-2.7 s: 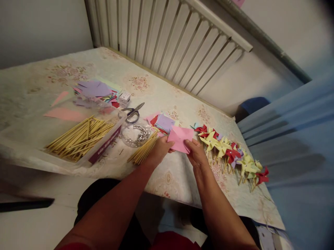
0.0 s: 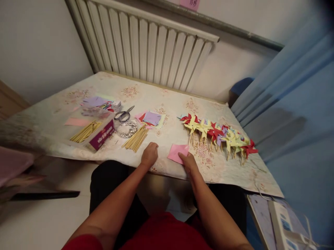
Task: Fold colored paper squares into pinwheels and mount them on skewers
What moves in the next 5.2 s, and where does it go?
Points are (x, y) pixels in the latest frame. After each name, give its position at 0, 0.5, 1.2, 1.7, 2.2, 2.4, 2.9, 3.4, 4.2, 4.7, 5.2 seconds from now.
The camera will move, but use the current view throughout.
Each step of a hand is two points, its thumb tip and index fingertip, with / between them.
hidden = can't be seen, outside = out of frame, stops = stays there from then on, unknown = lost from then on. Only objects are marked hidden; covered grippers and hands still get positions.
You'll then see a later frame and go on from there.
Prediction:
left hand: (156, 147)/(158, 148) (156, 149)/(159, 149) (156, 149)/(158, 149) (156, 147)/(154, 143) (154, 145)/(153, 141) (154, 145)/(153, 141) (153, 145)/(153, 140) (153, 146)/(152, 141) (128, 149)/(129, 143) (120, 147)/(122, 147) (122, 147)/(121, 147)

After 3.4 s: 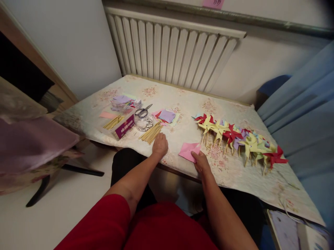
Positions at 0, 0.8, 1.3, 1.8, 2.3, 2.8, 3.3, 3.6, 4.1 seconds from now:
left hand: (166, 140)/(165, 136) (144, 140)/(145, 135) (138, 138)/(139, 138) (139, 138)/(138, 138) (139, 137)/(139, 138) (141, 137)/(141, 138) (140, 136)/(140, 135) stops

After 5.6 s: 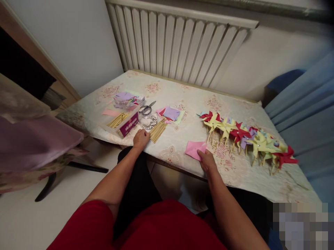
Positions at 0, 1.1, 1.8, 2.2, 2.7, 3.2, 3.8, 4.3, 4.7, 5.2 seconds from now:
left hand: (148, 133)/(147, 136) (148, 133)/(147, 136) (144, 135)/(146, 135) (144, 139)/(146, 137) (145, 138)/(146, 138) (147, 141)/(146, 138) (148, 139)/(146, 138) (148, 140)/(146, 137) (149, 140)/(147, 137) (146, 138)/(145, 137)

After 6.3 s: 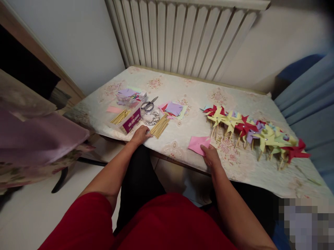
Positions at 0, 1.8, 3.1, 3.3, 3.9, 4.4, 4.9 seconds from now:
pink paper square: (199, 145) (200, 144) (201, 142) (201, 142) (196, 137) (194, 136) (192, 135)
left hand: (151, 135)/(149, 132) (158, 137)/(152, 126) (188, 140)/(187, 138) (189, 139)/(187, 135) (188, 137)/(191, 136) (188, 136)/(188, 136) (189, 134)/(187, 135)
right hand: (200, 145)/(200, 143) (200, 145)/(200, 143) (203, 143)/(203, 142) (203, 142)/(203, 141) (198, 138)/(198, 137) (194, 137)/(195, 135) (192, 136)/(193, 134)

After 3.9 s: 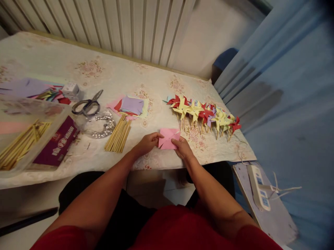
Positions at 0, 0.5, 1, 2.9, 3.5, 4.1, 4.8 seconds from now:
pink paper square: (169, 138) (166, 138) (164, 137) (163, 137) (160, 132) (153, 130) (150, 128)
left hand: (160, 141)/(163, 138) (160, 140)/(160, 140) (161, 137)/(158, 139) (159, 135)/(158, 137) (157, 131)/(156, 130) (154, 130)/(154, 127) (150, 125)/(153, 123)
right hand: (171, 140)/(170, 137) (167, 139)/(167, 136) (165, 138)/(164, 135) unknown

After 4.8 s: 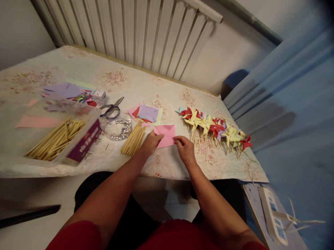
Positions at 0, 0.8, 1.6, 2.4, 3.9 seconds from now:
pink paper square: (165, 135) (166, 136) (166, 137) (166, 137) (169, 144)
left hand: (167, 133)/(168, 132) (167, 137)/(168, 138) (169, 138)/(168, 138) (170, 138)/(170, 135) (170, 141)/(170, 143)
right hand: (177, 140)/(173, 139) (172, 140)/(171, 140) (170, 139)/(170, 141) (168, 139)/(170, 142) (173, 144)/(174, 144)

